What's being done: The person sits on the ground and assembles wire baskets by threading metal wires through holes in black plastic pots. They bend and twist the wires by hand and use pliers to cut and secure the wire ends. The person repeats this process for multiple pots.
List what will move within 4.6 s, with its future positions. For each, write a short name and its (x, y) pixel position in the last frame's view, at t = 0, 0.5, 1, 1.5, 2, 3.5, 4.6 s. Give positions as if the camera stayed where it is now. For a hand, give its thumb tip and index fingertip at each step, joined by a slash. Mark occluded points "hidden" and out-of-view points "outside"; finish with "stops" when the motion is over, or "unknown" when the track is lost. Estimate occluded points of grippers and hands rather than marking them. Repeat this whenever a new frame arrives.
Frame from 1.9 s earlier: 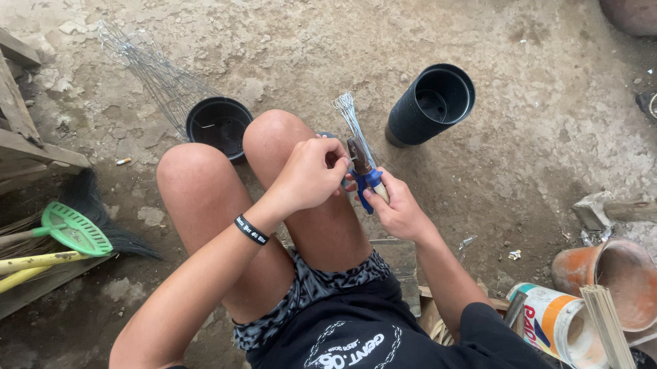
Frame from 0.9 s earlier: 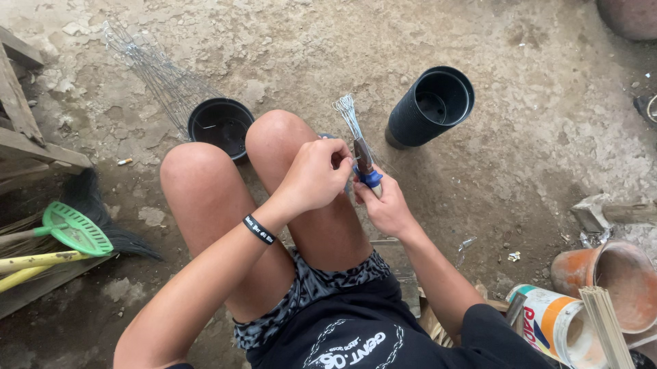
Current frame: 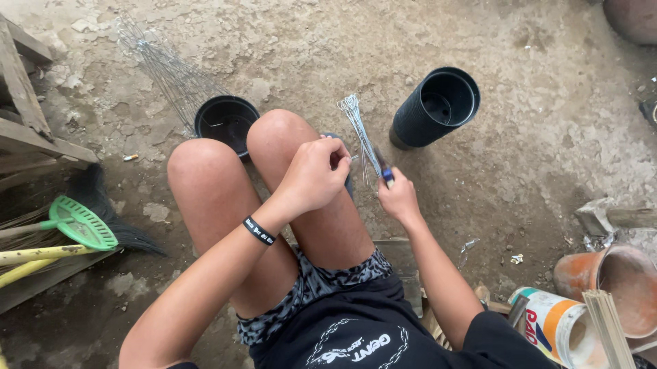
blue-handled pliers: (384, 169) (384, 228) (384, 228) (384, 228) (384, 228) hidden hidden
thin looped wire hanger: (351, 159) (351, 160) (321, 152) (310, 149) (307, 151) (226, 194) (290, 38)
left hand: (346, 157)/(344, 159) (349, 162)/(347, 162) (323, 155)/(321, 151) (312, 151)/(311, 150) (309, 150)/(307, 149) (292, 136)/(294, 129) (191, 60)/(161, 27)
right hand: (380, 177)/(386, 178) (373, 160)/(367, 148) (334, 152)/(334, 145) (329, 145)/(331, 139) (322, 151)/(322, 143) (304, 130)/(306, 122) (387, 38)/(390, 46)

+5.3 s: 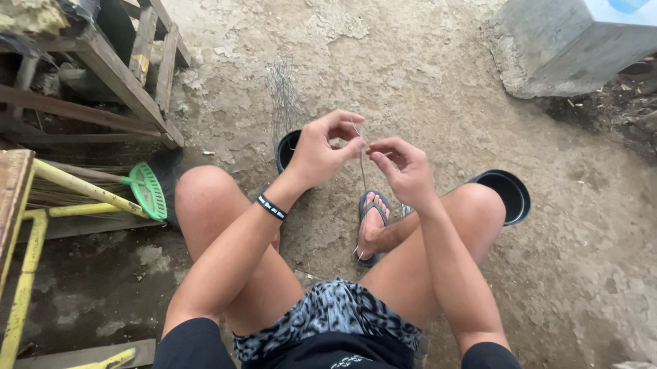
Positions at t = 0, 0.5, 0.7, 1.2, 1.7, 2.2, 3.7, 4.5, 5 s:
thin looped wire hanger: (362, 164) (361, 172) (356, 171) (357, 165) (346, 177) (349, 173) (344, 143) (349, 132) (352, 144)
left hand: (361, 140)/(362, 119) (362, 152)/(363, 140) (358, 153)/(360, 142) (358, 159)/(358, 153) (350, 164)/(351, 157) (348, 170)/(348, 162) (346, 140)/(340, 139) (353, 123)/(349, 127) (357, 133)/(350, 128)
right hand: (374, 157)/(372, 148) (366, 158)/(365, 155) (363, 158)/(361, 154) (363, 158)/(362, 154) (356, 163)/(358, 158) (357, 168)/(361, 162) (401, 243)/(391, 222) (379, 169)/(375, 152) (382, 155)/(380, 156)

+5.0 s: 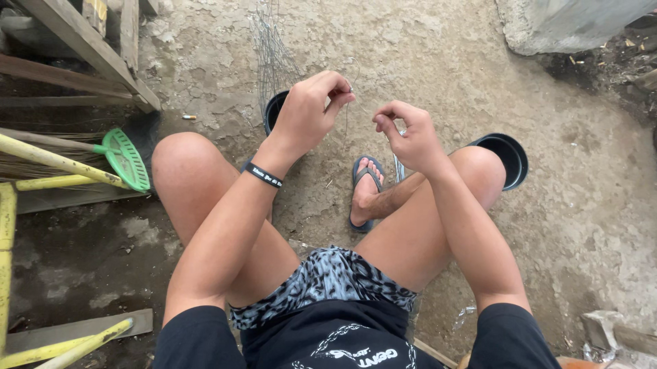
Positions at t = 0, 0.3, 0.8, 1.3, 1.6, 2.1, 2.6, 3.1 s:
thin looped wire hanger: (347, 108) (353, 105) (359, 106) (400, 86) (431, 83) (435, 81) (431, 92) (440, 81)
left hand: (352, 95)/(345, 90) (349, 98)/(349, 93) (355, 107)/(358, 100) (336, 120)/(344, 119) (334, 128)/(347, 142) (334, 138)/(335, 145) (283, 109)/(277, 107) (299, 161)/(310, 151)
right hand: (378, 119)/(376, 120) (362, 121)/(360, 110) (358, 115)/(358, 101) (457, 48)/(450, 52) (497, 28)/(493, 33) (481, 36)/(479, 43) (473, 64)/(470, 70) (496, 53)/(496, 60)

